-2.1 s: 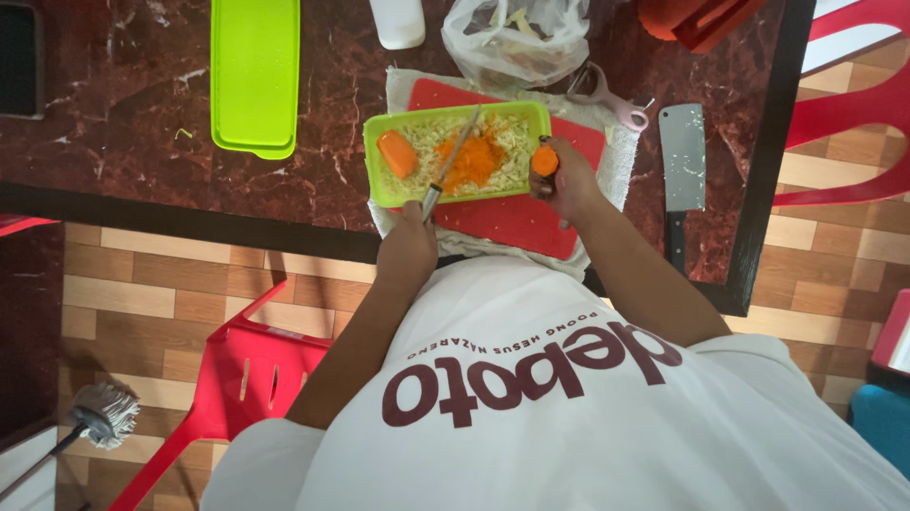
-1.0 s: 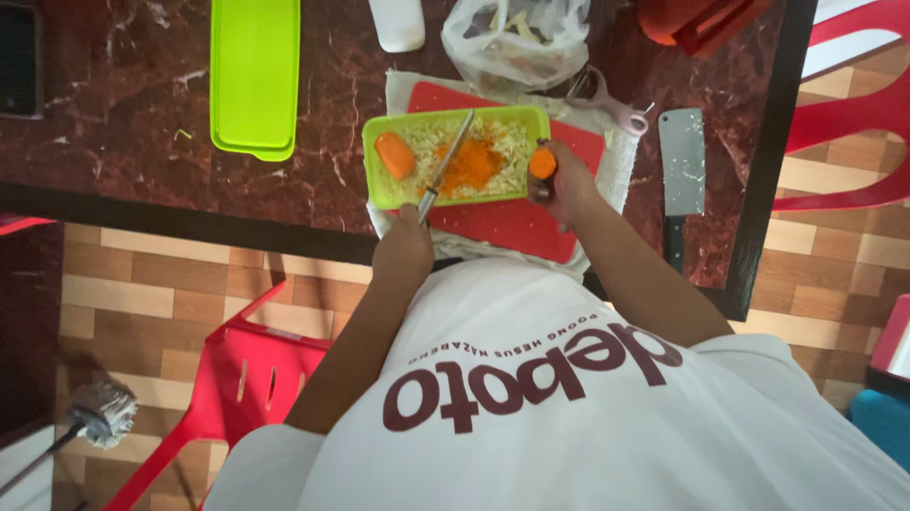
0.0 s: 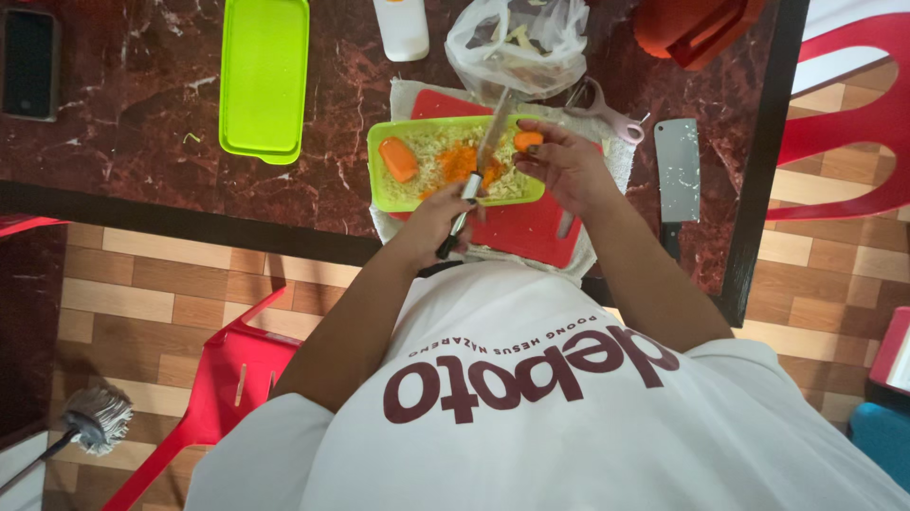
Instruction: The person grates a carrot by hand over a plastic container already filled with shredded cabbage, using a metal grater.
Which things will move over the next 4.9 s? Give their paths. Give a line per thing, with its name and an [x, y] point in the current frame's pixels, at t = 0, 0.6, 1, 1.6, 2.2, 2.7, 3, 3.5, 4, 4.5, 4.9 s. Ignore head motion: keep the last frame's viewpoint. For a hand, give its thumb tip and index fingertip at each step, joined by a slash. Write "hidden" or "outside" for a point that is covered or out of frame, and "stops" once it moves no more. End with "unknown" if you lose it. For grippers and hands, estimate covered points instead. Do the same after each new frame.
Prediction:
metal hand grater: [482, 159] [489, 166] [487, 174] [491, 185] [493, 180] [490, 187] [486, 198] [488, 197] [488, 193] [500, 181] [494, 192]
peeled carrot piece: [528, 141] [510, 127] hidden hidden hidden hidden hidden hidden hidden hidden hidden
left hand: [468, 201]/[483, 192] [478, 203]/[493, 205] [480, 202]/[493, 207] [492, 216]/[485, 218] [493, 222]/[488, 223] [492, 224]/[489, 223] [492, 222]/[487, 221] [495, 220]/[488, 225] stops
right hand: [539, 148]/[525, 125] [498, 120]/[515, 119] [487, 131]/[501, 139] [492, 147]/[503, 147] [501, 136]/[509, 139] [492, 142]/[501, 145] [482, 166]/[491, 168] [488, 157]/[493, 160] [486, 150]/[498, 152] [496, 138]/[502, 140] [487, 147]/[498, 147]

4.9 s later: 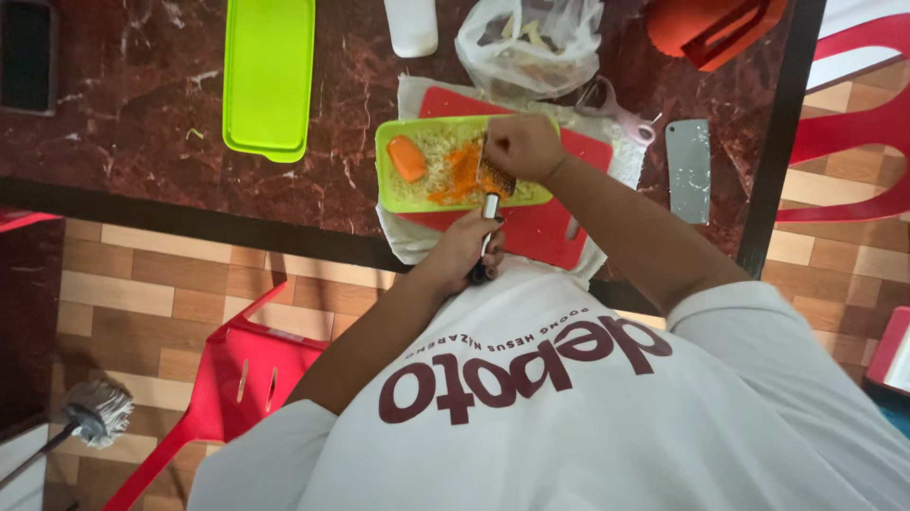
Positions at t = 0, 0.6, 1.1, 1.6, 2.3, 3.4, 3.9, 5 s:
metal hand grater: [493, 189] [487, 189] [488, 185] [492, 186] [487, 195] [492, 189] [490, 189] [481, 148]
left hand: [497, 222]/[493, 224] [493, 217]/[490, 221] [493, 225]/[490, 224] [496, 226]/[492, 229] [497, 220]/[491, 224] [500, 225]/[496, 229] [498, 221]/[491, 223] [479, 204]/[474, 199]

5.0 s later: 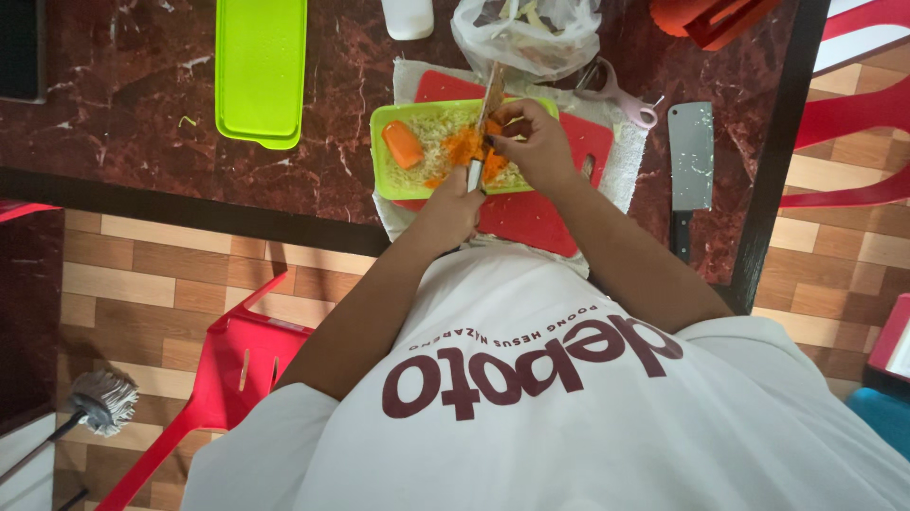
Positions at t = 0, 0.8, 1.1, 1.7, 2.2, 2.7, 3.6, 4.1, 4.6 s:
metal hand grater: [483, 135] [468, 129] [451, 152] [446, 153] [447, 150] [488, 113] [487, 109] [486, 134] [488, 144]
peeled carrot piece: [493, 128] [516, 136] [517, 139] [521, 141] [518, 139] hidden hidden [513, 122] [509, 131]
left hand: [480, 193]/[475, 188] [436, 185]/[425, 157] [427, 201]/[418, 188] [433, 213]/[416, 206] [432, 208]/[417, 202] [446, 183]/[439, 156] [438, 171]/[438, 148] [462, 196]/[465, 188] [467, 198]/[487, 189]
right hand: [492, 141]/[498, 115] [524, 143]/[527, 122] [527, 144]/[530, 123] [528, 146]/[532, 124] [529, 145]/[534, 123] [529, 146]/[519, 128] [495, 158]/[489, 150] [523, 128]/[523, 115] [508, 140]/[503, 119]

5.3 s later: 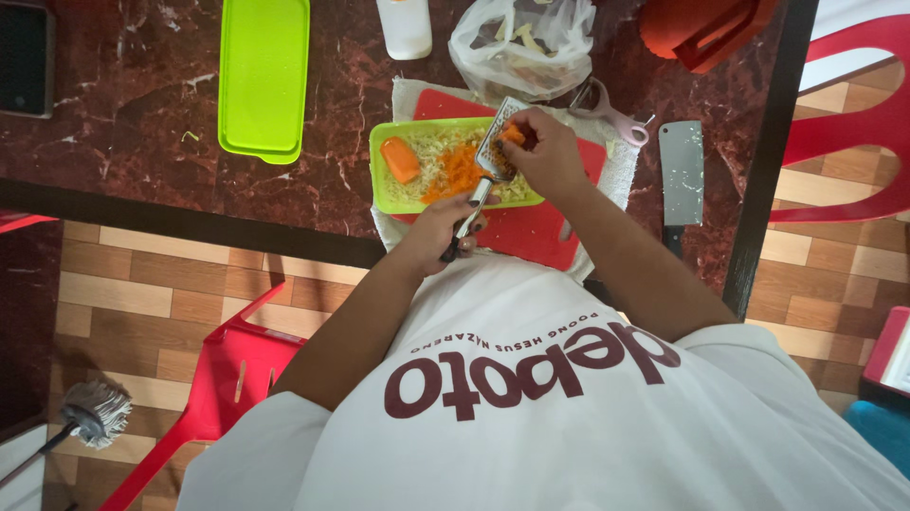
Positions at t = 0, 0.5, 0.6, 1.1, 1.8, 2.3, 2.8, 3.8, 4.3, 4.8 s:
metal hand grater: [491, 159] [488, 161] [491, 163] [482, 168] [482, 167] [487, 177] [489, 175] [479, 164] [479, 149] [480, 152]
peeled carrot piece: [512, 136] [507, 141] [515, 129] [499, 140] [506, 130] [500, 139] [505, 132] [494, 136] [488, 147] [491, 153]
left hand: [472, 207]/[493, 199] [472, 207]/[492, 197] [478, 209]/[486, 205] [472, 213]/[485, 207] [473, 223]/[466, 205] [479, 226]/[471, 207] [483, 223]/[477, 202] [476, 213]/[470, 196] stops
right hand: [506, 144]/[512, 127] [498, 136]/[511, 138] [502, 120]/[510, 124] [490, 141]/[505, 144] [492, 126]/[503, 129] [486, 139]/[500, 137] [492, 127]/[501, 129] [474, 135]/[489, 132] [498, 158]/[483, 140] [496, 163]/[496, 148]

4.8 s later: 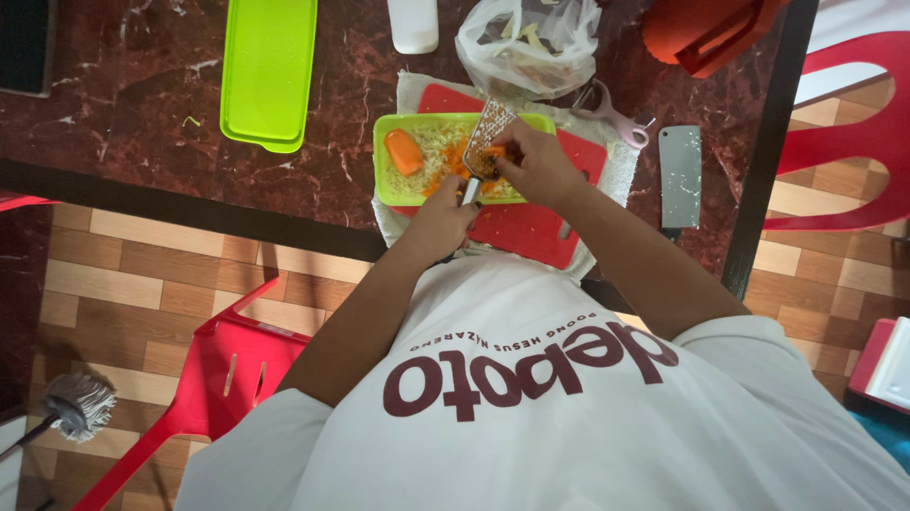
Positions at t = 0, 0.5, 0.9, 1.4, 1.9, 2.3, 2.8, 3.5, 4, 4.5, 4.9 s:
metal hand grater: [483, 149] [482, 153] [487, 166] [483, 166] [480, 165] [488, 159] [487, 163] [483, 166] [485, 166] [482, 169] [485, 159]
left hand: [477, 206]/[472, 193] [484, 202]/[474, 183] [477, 219]/[471, 202] [474, 217]/[469, 200] [477, 213]/[468, 194] [478, 216]/[470, 196] [479, 217]/[472, 198] [478, 219]/[468, 191] [478, 224]/[470, 195] [479, 220]/[470, 202] [479, 216]/[471, 197]

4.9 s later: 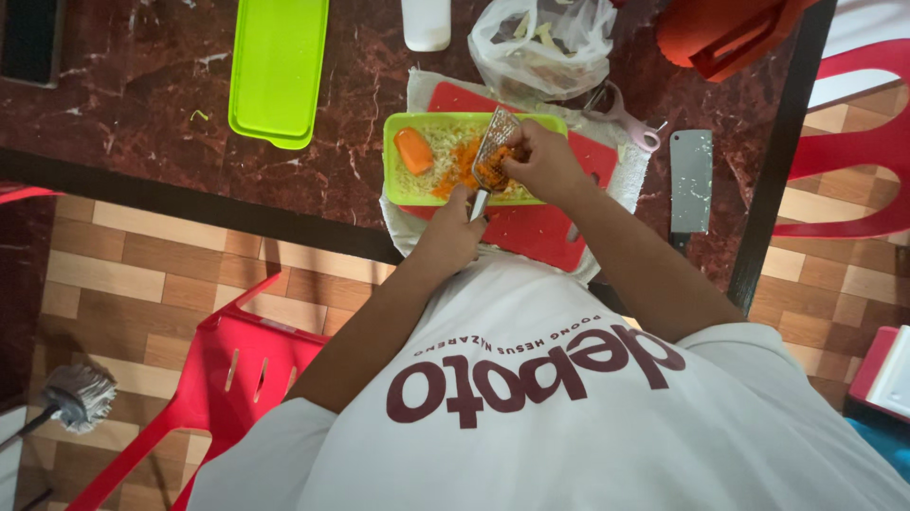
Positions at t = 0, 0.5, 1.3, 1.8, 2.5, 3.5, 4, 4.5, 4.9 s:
right hand: [502, 159]/[506, 144] [510, 161]/[505, 149] [504, 154]/[507, 143] [506, 161]/[506, 143] [510, 161]/[500, 139] [522, 148]/[515, 129] [518, 154]/[506, 134] [513, 144]/[509, 138] [502, 156]/[493, 137]

